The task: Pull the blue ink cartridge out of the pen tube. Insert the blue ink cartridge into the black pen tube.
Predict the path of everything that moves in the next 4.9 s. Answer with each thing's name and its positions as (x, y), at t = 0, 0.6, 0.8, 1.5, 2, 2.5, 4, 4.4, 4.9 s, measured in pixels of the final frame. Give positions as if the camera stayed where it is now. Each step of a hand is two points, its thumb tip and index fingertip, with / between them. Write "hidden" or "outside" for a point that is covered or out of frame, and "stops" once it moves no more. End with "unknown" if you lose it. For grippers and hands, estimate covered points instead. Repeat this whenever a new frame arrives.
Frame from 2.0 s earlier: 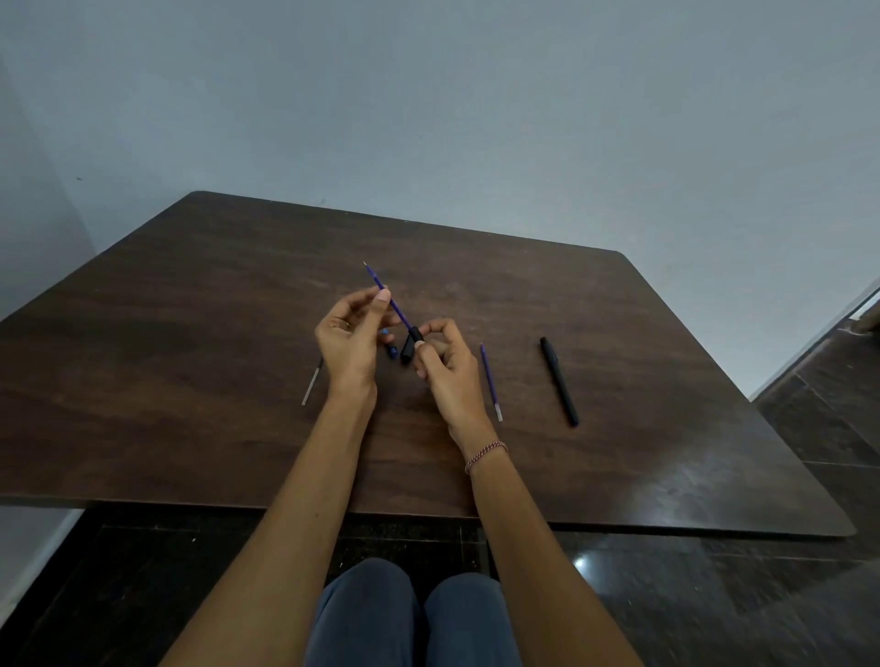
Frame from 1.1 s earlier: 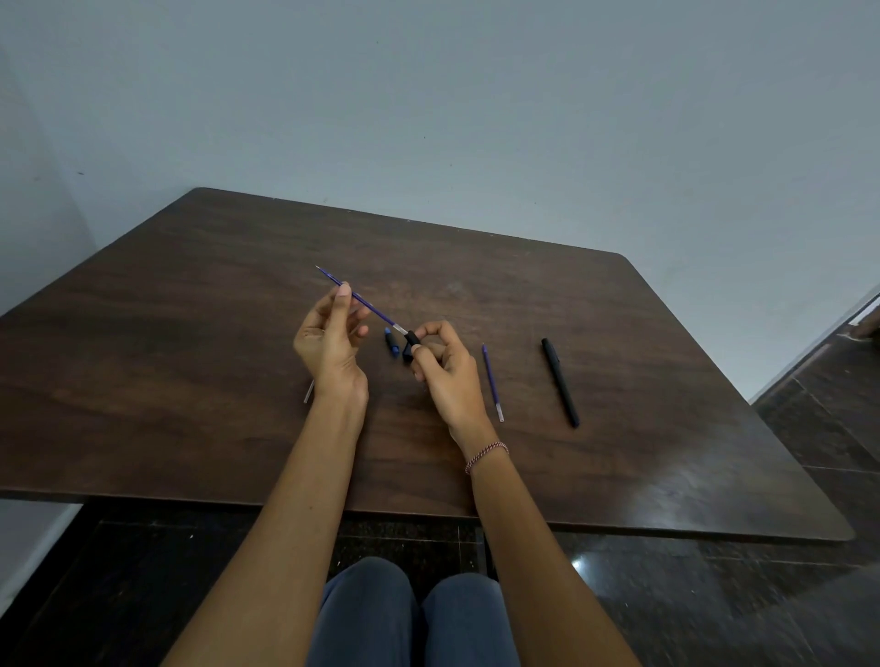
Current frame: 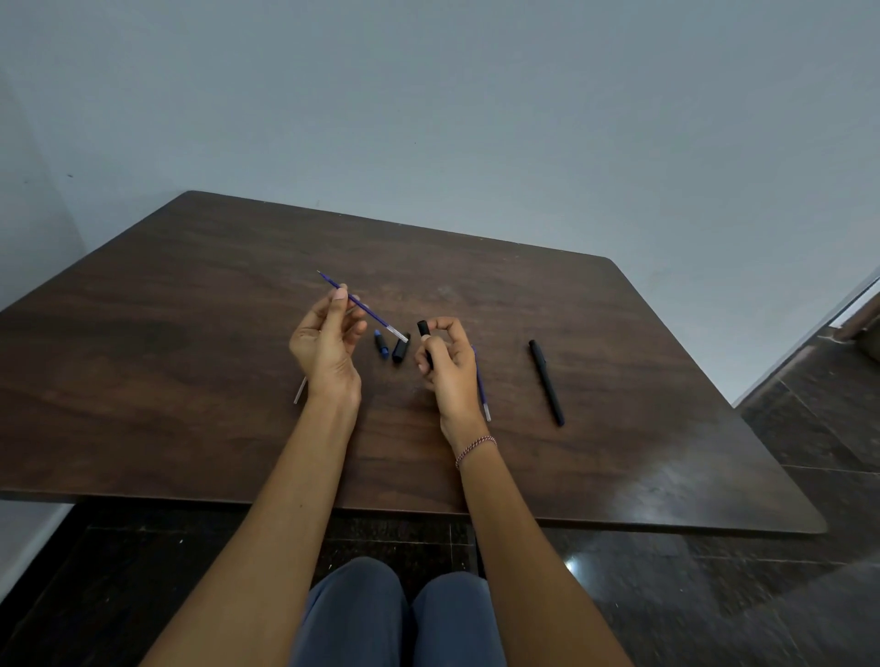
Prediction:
blue ink cartridge: (364, 307) (328, 303) (313, 316) (298, 360) (292, 362) stops
blue ink cartridge: (481, 389) (481, 389) (481, 389) (481, 389) (481, 389) (481, 389) (481, 389) (478, 382) (476, 345)
left hand: (347, 290)/(345, 292) (324, 281)/(324, 279) (312, 293)/(311, 290) (304, 339)/(297, 337) (323, 306)/(317, 290) (418, 343)/(421, 321) (425, 353)/(417, 337) stops
right hand: (427, 340)/(422, 330) (427, 340)/(421, 334) (428, 340)/(421, 335) (428, 340)/(424, 332) (429, 333)/(426, 337) (430, 324)/(431, 325) (471, 376)/(499, 368) (471, 362)/(490, 360) (475, 338)/(479, 345)

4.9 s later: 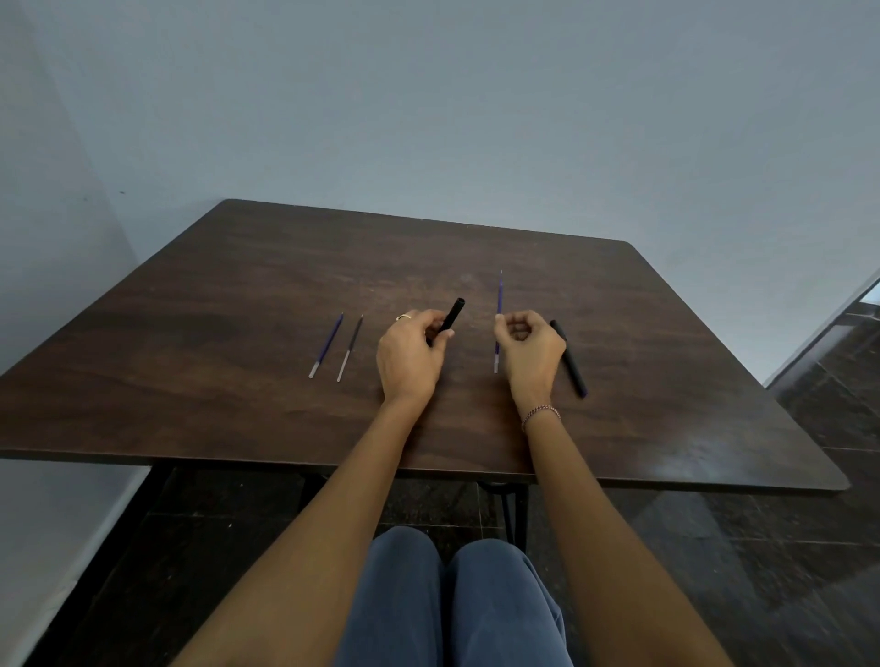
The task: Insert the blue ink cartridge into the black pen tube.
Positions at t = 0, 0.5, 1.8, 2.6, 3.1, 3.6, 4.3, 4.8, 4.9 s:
black pen tube: (447, 322) (452, 326) (459, 334) (466, 333) (467, 333) (469, 334) (416, 310) (401, 304) (402, 304)
blue ink cartridge: (499, 322) (515, 312) (541, 308) (519, 307) (507, 311) (503, 314) (432, 274) (407, 268) (406, 267)
left hand: (448, 330)/(443, 314) (449, 335)/(448, 316) (453, 340)/(457, 322) (464, 343)/(464, 325) (466, 344)/(467, 327) (466, 343)/(465, 326) (421, 319)/(413, 308) (405, 315)/(396, 305) (406, 315)/(397, 305)
right hand: (498, 318)/(502, 323) (509, 316)/(524, 302) (530, 310)/(544, 304) (506, 312)/(512, 308) (494, 315)/(499, 308) (512, 306)/(509, 303) (501, 306)/(497, 307) (439, 307)/(449, 313) (424, 304)/(437, 309)

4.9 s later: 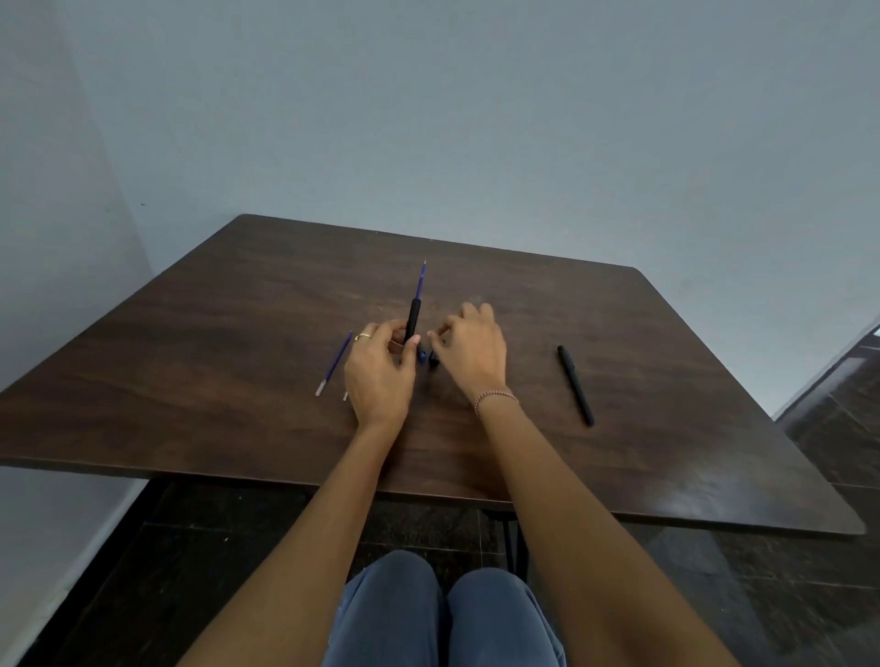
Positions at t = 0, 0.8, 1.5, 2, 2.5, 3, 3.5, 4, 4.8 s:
black pen tube: (411, 326) (405, 324) (439, 349) (463, 369) stops
blue ink cartridge: (418, 292) (412, 288) (461, 316) (491, 347) (496, 355) (496, 353) (496, 352) (490, 347) hidden
blue and black pen tip section: (422, 353) (418, 323) (494, 327) (542, 334) (548, 335) (535, 335) (531, 333) (515, 332) (506, 336)
left hand: (415, 337)/(406, 327) (412, 332)/(402, 324) (441, 358)/(440, 350) (458, 376)/(459, 365) (461, 380)/(464, 370) (463, 380)/(463, 369) (461, 378)/(463, 366) stops
right hand: (433, 326)/(446, 331) (422, 327)/(432, 340) (490, 337)/(511, 313) (535, 332)/(558, 324) (540, 331)/(563, 324) (529, 330)/(554, 321) (525, 330)/(547, 317) (499, 334)/(526, 315) (497, 335)/(515, 318)

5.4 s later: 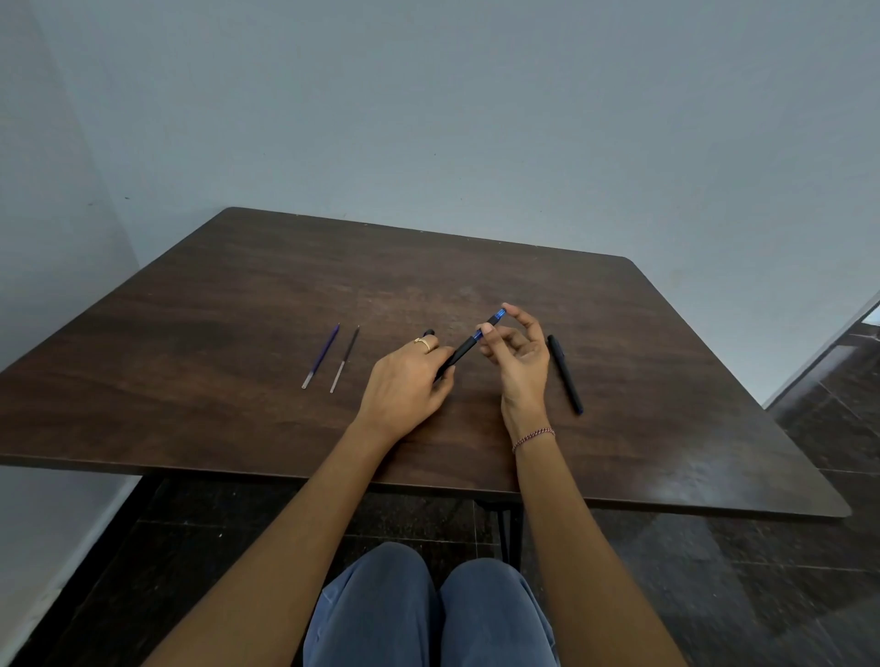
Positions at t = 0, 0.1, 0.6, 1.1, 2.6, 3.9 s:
right hand: (481, 327)/(504, 306) (476, 327)/(500, 306) (479, 329)/(500, 308) (476, 328)/(500, 309) (489, 329)/(497, 308) (476, 332)/(483, 310)

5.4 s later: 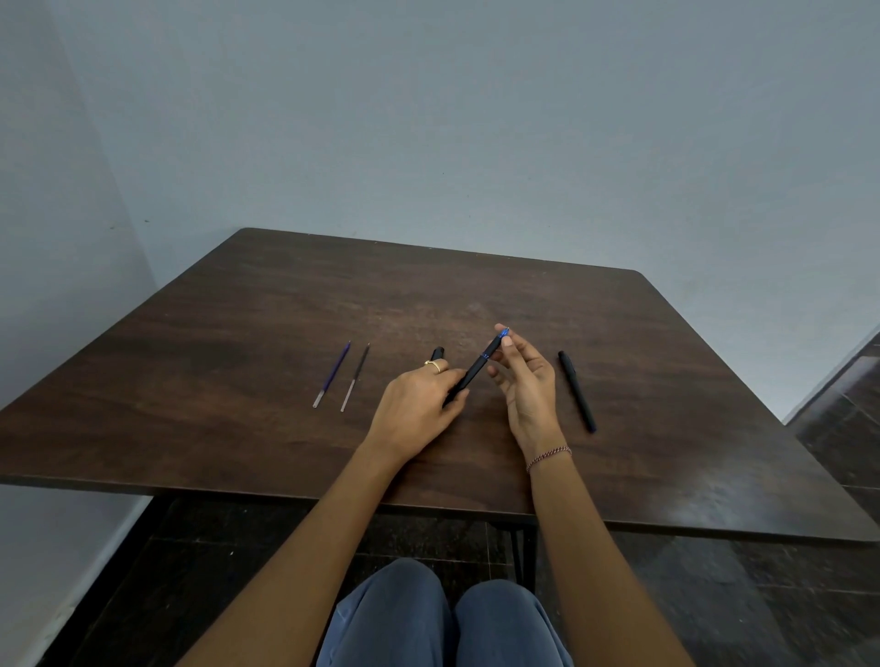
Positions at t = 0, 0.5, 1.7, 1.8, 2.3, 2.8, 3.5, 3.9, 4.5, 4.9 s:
black pen tube: (463, 381) (464, 382) (463, 381) (464, 380) (465, 381) (464, 380) (463, 381) (464, 381) (452, 359) (423, 342)
blue and black pen tip section: (496, 344) (497, 345) (495, 344) (497, 344) (496, 344) (496, 343) (496, 342) (497, 343) (472, 314) (429, 296)
left hand: (465, 387)/(467, 368) (465, 387)/(466, 369) (464, 387)/(466, 367) (465, 387)/(467, 367) (464, 389)/(467, 370) (465, 387)/(467, 369) (465, 387)/(466, 370) (464, 388)/(465, 371) (449, 368)/(446, 358) (429, 353)/(420, 345)
right hand: (499, 340)/(496, 330) (504, 339)/(497, 331) (493, 345)/(500, 327) (495, 343)/(497, 327) (495, 346)/(497, 324) (496, 342)/(497, 325) (494, 347)/(492, 328) (489, 346)/(493, 334) (489, 341)/(485, 328) (457, 359)/(451, 327)

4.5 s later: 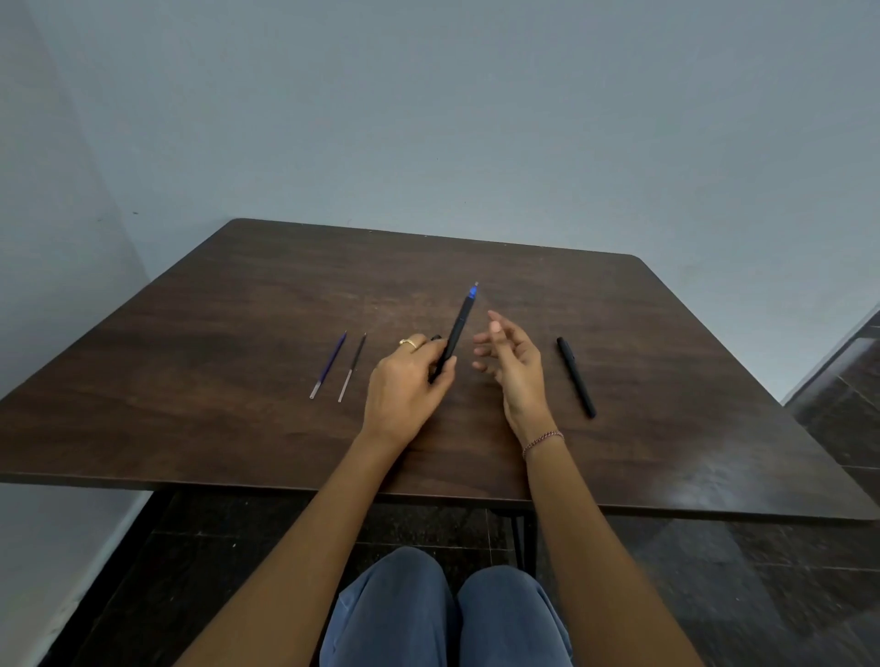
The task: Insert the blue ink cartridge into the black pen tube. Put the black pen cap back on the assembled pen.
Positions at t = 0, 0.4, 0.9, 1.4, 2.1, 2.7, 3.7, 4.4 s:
black pen tube: (450, 347) (420, 330) (425, 334) (429, 334) (429, 343) (407, 330) (430, 338) (445, 354)
blue and black pen tip section: (469, 301) (425, 283) (434, 286) (439, 289) (438, 301) (408, 288) (443, 301) (482, 328)
black pen cap: (436, 340) (436, 340) (437, 350) (454, 335) (428, 396) (430, 389) (470, 347) (510, 326)
left hand: (447, 356)/(443, 346) (426, 341)/(417, 333) (428, 344)/(422, 336) (432, 346)/(428, 337) (432, 354)/(423, 342) (412, 340)/(400, 333) (431, 352)/(424, 340) (441, 363)/(442, 346)
right hand: (487, 328)/(482, 315) (455, 347)/(449, 315) (429, 346)/(438, 345) (460, 339)/(466, 327) (447, 351)/(440, 349) (412, 385)/(422, 384) (473, 333)/(485, 325) (519, 322)/(534, 320)

